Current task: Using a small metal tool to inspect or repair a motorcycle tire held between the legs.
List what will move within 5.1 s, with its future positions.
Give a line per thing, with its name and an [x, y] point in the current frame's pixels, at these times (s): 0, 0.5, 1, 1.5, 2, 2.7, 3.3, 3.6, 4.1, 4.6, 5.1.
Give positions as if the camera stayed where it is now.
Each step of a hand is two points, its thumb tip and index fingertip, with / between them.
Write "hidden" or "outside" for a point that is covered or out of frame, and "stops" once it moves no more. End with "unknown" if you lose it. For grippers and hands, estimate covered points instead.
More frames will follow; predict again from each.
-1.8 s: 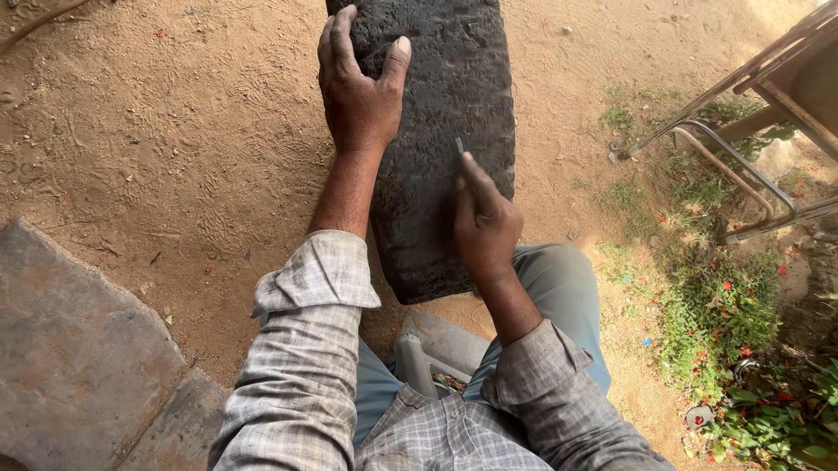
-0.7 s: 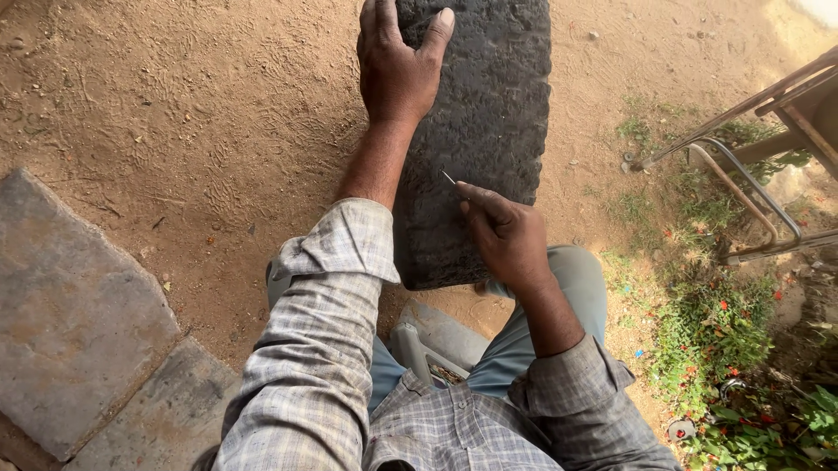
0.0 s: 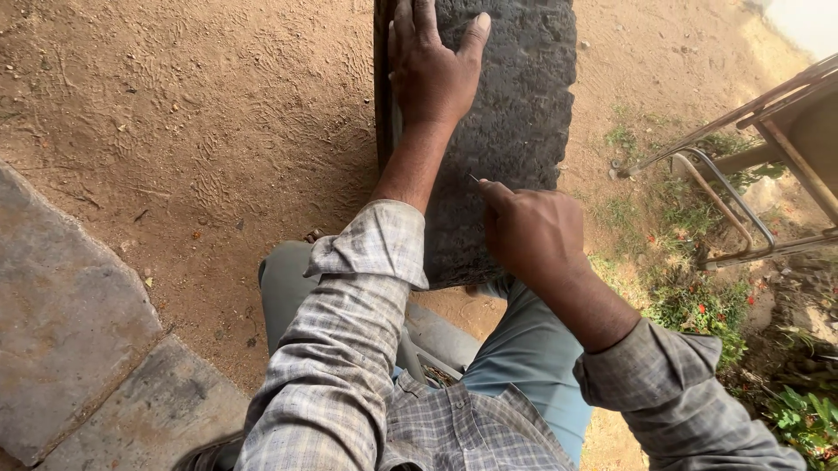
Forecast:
worn black tire: [487, 131] [494, 131] [485, 132] [486, 136] [484, 137] [482, 142] [480, 143] [475, 142] [480, 143] stops
small thin metal tool: [477, 181] [472, 178] [468, 174] [468, 170] [468, 170] [465, 169] [448, 163] [452, 168] [499, 185] [539, 199] [505, 209]
left hand: [485, 25]/outside [483, 18]/outside [478, 17]/outside [479, 10]/outside [469, 25]/outside [438, 193]/[413, 152] [437, 190]/[411, 148] [436, 191]/[384, 152] [442, 189]/[399, 151] [441, 182]/[400, 142] [429, 166]/[400, 127]
right hand: [494, 200]/[484, 184] [487, 200]/[478, 184] [477, 207]/[471, 185] [475, 203]/[473, 180] [473, 202]/[475, 180] [474, 203]/[475, 177] [462, 195]/[458, 173] [469, 200]/[465, 177] [575, 213]/[588, 192] [549, 222]/[545, 217] [517, 234]/[514, 225]

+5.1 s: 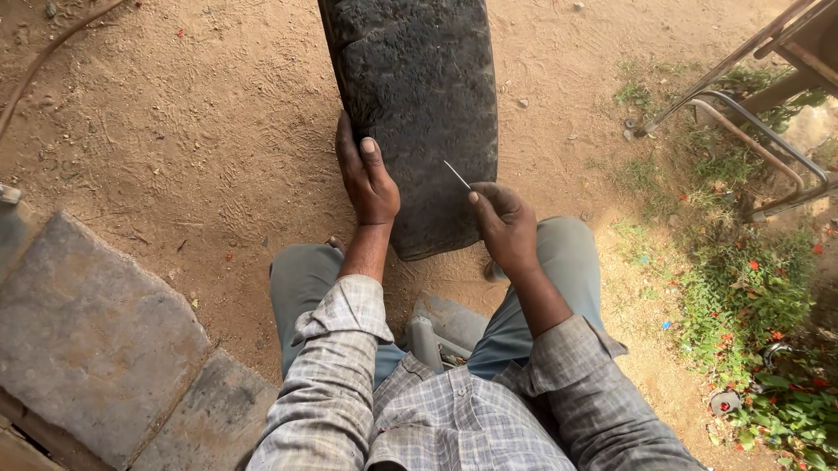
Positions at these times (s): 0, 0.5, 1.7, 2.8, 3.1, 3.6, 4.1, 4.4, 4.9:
worn black tire: [422, 120] [422, 120] [418, 114] [399, 101] stops
small thin metal tool: [458, 177] [427, 162] [412, 152] [403, 138] [405, 131] [403, 127] [402, 123] [401, 121] [407, 124]
right hand: [473, 198]/[472, 191] [446, 183]/[444, 174] [430, 168]/[427, 157] [424, 166]/[413, 145] [420, 128]/[417, 127] [414, 133]/[430, 147] [409, 111]/[404, 117] [410, 109]/[404, 114] [421, 113]/[414, 111]

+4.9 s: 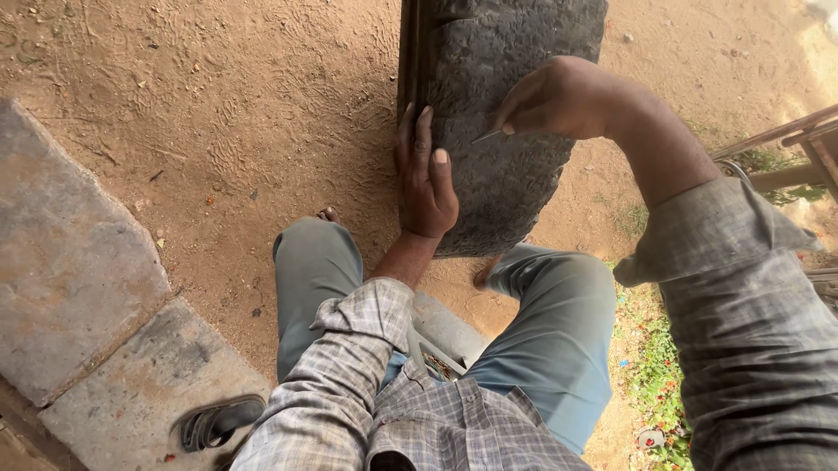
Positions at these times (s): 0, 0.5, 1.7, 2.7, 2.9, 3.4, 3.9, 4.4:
worn black tire: [488, 115] [492, 115] [487, 118] [469, 115] stops
small thin metal tool: [487, 135] [495, 137] [481, 152] [470, 124] [471, 127] [473, 137] [474, 146] [473, 149]
right hand: [508, 128]/[498, 122] [517, 128]/[508, 119] [497, 169]/[492, 159] [492, 139]/[493, 149] [493, 127]/[498, 145] [494, 108]/[508, 134] [482, 131]/[480, 131] [482, 135]/[479, 127]

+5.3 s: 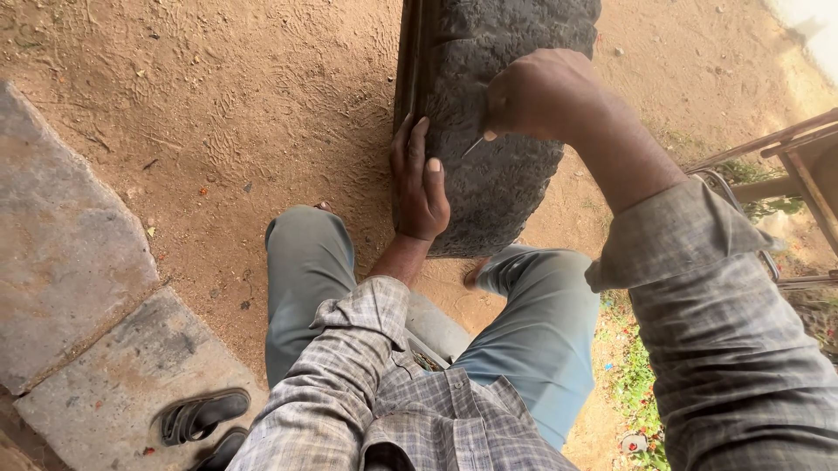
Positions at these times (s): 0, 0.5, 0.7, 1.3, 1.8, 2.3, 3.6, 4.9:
worn black tire: [482, 115] [488, 115] [489, 115] [497, 124] [498, 129] [498, 128] [501, 118] [500, 115]
small thin metal tool: [473, 147] [473, 149] [484, 155] [510, 191] [511, 184] [510, 167] [512, 159] hidden
left hand: [431, 163]/[421, 120] [433, 165]/[423, 121] [433, 164]/[422, 120] [438, 156]/[427, 113] [440, 147]/[428, 107] stops
right hand: [485, 132]/[498, 122] [487, 134]/[502, 127] [494, 149]/[505, 132] [526, 199]/[534, 194] [525, 203]/[523, 197] [524, 190]/[524, 181] [531, 174]/[525, 166] [528, 177]/[526, 181]

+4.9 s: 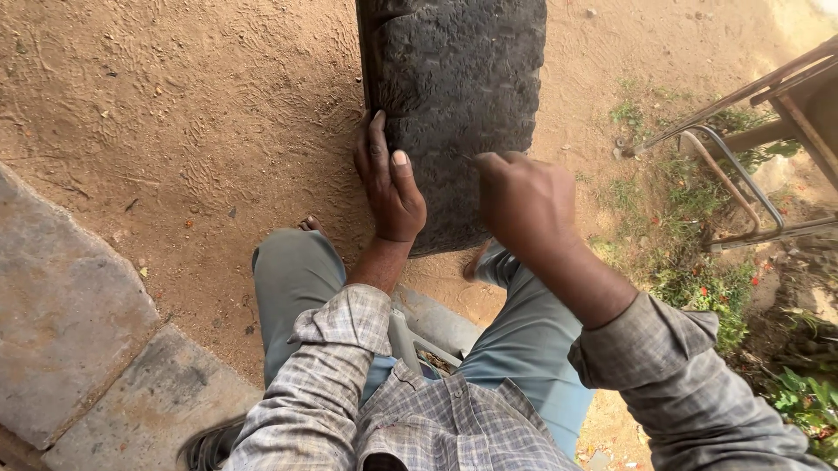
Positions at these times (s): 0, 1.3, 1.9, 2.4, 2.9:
small thin metal tool: hidden [470, 161] [472, 163] [448, 152] [449, 148]
right hand: [491, 174]/[490, 178] [475, 179]/[481, 178] [479, 180]/[485, 182] [463, 163]/[469, 161] [464, 161]/[470, 162]

